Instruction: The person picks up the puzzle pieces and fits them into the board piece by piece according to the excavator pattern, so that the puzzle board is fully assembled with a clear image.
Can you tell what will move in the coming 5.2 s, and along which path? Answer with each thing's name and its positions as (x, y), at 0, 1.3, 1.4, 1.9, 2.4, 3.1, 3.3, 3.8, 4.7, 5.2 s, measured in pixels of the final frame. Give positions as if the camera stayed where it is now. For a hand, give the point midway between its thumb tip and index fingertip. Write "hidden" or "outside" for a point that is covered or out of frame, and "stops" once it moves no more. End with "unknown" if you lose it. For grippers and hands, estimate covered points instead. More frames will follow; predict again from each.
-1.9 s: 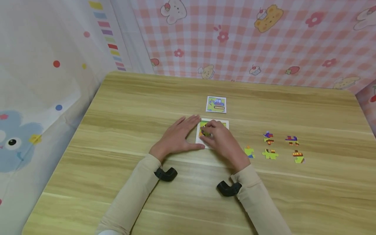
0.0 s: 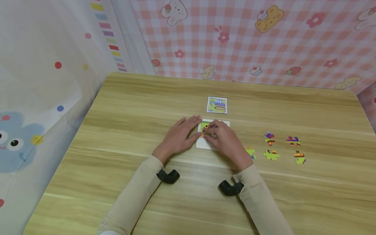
right hand: (202, 133) (204, 133) (205, 133) (205, 134) (204, 134) (204, 133) (204, 133) (201, 132) (200, 134) (223, 121)

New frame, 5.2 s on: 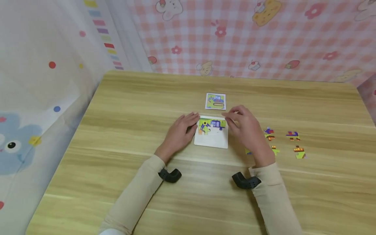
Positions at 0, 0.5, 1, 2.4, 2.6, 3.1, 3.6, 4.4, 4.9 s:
left hand: (197, 121) (197, 121) (197, 121) (197, 121) (197, 121) (198, 122) (201, 128) stops
right hand: (221, 118) (204, 130) (202, 131) (262, 133) stops

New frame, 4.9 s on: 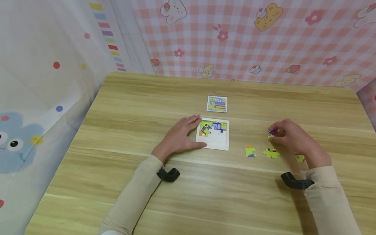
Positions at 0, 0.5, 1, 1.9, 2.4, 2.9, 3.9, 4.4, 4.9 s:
purple and red centre puzzle piece: (271, 134) (272, 134) (243, 125) (213, 133) stops
right hand: (263, 135) (265, 131) (240, 121) (212, 128) (211, 129) (210, 130) (208, 136) (215, 128) (280, 128)

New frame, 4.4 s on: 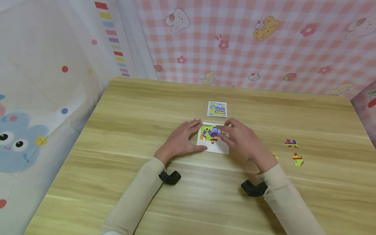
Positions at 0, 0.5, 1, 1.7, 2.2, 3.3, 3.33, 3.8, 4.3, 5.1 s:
purple and red striped puzzle piece: (291, 144) (291, 144) (291, 143) (291, 143) (292, 142) (221, 136) stops
right hand: (216, 132) (278, 132) (284, 142) (283, 142) (284, 142) (220, 133) (220, 134) (218, 135) (218, 135) (220, 138)

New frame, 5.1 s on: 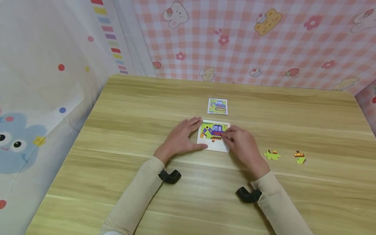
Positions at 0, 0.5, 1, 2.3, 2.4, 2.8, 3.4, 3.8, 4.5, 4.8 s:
green corner puzzle piece with blue patch: hidden hidden hidden (251, 153) (251, 153) (250, 150) (213, 136) (204, 140) stops
right hand: (220, 136) (221, 138) (228, 131) (246, 151) (246, 151) (246, 148) (214, 133) (203, 135) (202, 137) (201, 138)

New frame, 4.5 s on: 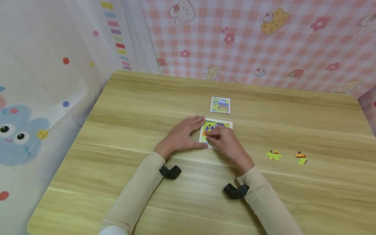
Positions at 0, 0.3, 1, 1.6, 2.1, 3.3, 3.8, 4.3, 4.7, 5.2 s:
green puzzle piece with side tabs and track print: (273, 155) (273, 155) (273, 155) (273, 155) (273, 155) (274, 155) (275, 154) (249, 139) (219, 139) (215, 140)
right hand: (204, 136) (204, 137) (205, 137) (203, 140) (203, 138) (266, 152) (266, 152) (246, 137) (219, 137) (214, 138)

